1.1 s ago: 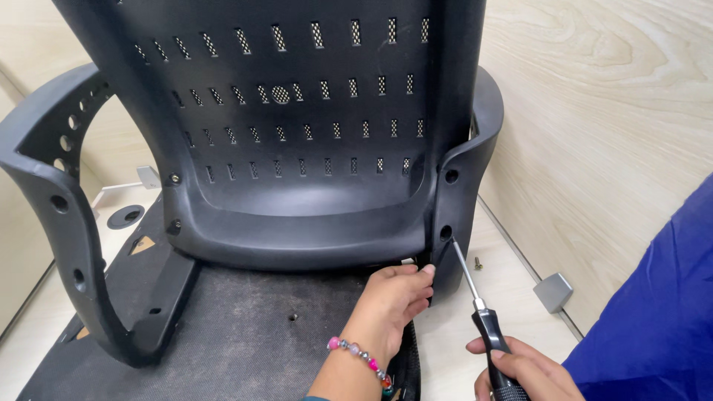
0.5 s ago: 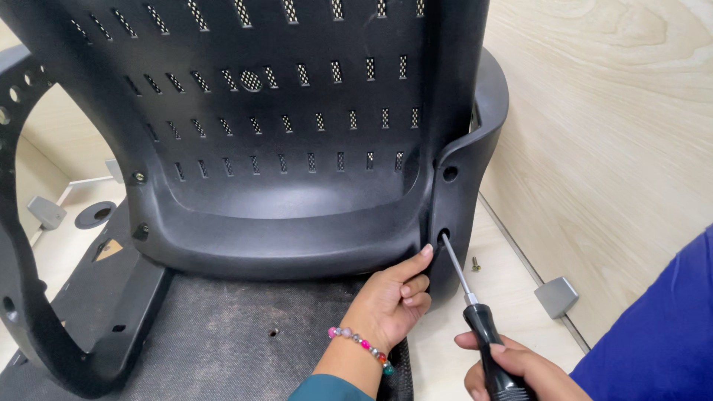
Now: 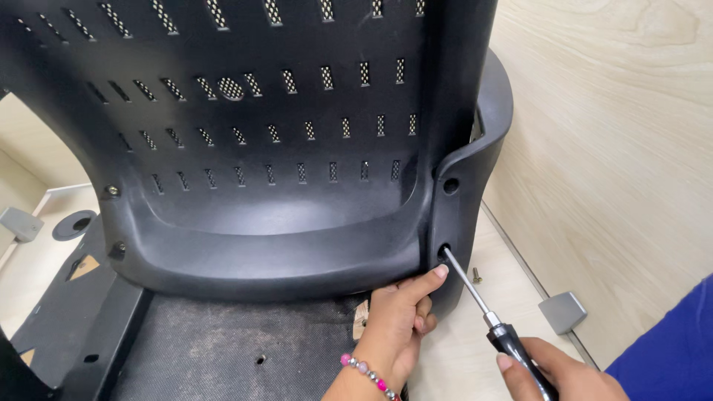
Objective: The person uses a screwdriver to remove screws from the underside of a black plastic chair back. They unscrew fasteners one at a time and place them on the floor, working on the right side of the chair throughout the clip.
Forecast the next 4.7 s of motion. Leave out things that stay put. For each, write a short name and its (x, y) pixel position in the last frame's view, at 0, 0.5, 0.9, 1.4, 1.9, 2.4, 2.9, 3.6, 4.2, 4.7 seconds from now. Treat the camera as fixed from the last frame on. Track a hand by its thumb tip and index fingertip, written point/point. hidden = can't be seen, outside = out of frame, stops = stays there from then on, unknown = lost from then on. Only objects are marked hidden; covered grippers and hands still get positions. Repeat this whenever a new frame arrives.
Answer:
black-handled screwdriver: (501, 334) (494, 334) (488, 334) (477, 324) (492, 333) (480, 337) (491, 343) (508, 369) (535, 374) (581, 347)
black slotted plastic chair back: (245, 105) (250, 102) (246, 102) (250, 103) (246, 103) (249, 101) (246, 103) (248, 104) (240, 109) (194, 127)
black plastic chair armrest: (470, 184) (470, 181) (469, 184) (469, 183) (466, 184) (471, 186) (471, 190) (473, 193) (487, 207) (455, 206)
left hand: (444, 269)/(428, 284) (440, 263)/(428, 279) (436, 261)/(435, 276) (437, 261)/(439, 276) (436, 261)/(435, 280) (438, 262)/(437, 280) (439, 265)/(437, 287) (442, 268)/(432, 283) (458, 269)/(447, 284) (428, 232)/(428, 244)

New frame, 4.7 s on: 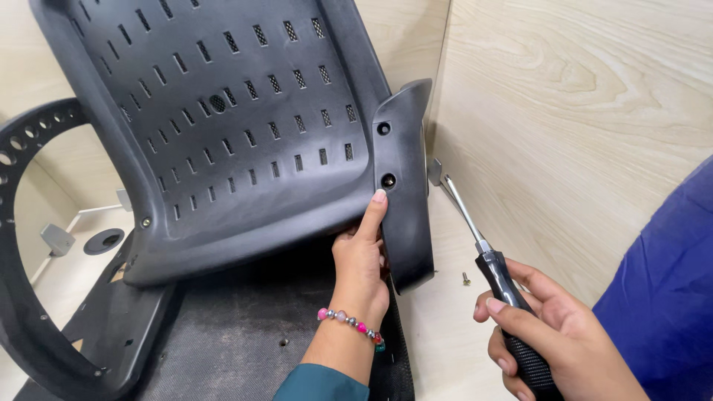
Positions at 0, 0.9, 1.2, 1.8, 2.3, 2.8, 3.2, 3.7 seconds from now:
black-handled screwdriver: (501, 284) (366, 193) (345, 157) (265, 24) (207, 18) (203, 25) (201, 30) (197, 45)
black slotted plastic chair back: (232, 115) (104, 111) (98, 105) (71, 90) (86, 102) (81, 97) stops
black plastic chair armrest: (405, 180) (297, 149) (297, 142) (270, 135) (277, 145) (270, 142) (269, 145) (266, 150)
left hand: (383, 192)/(388, 210) (265, 142)/(270, 185) (261, 137)/(284, 174) (217, 97)/(217, 78) (248, 111)/(251, 96) (243, 104)/(243, 97) (241, 106)/(240, 99) (236, 108)/(243, 102)
right hand: (500, 306)/(495, 269) (376, 214)/(375, 180) (355, 170)/(346, 148) (249, 48)/(254, 34) (202, 33)/(204, 35) (200, 41)/(200, 43) (201, 52)/(201, 52) (200, 79)/(195, 58)

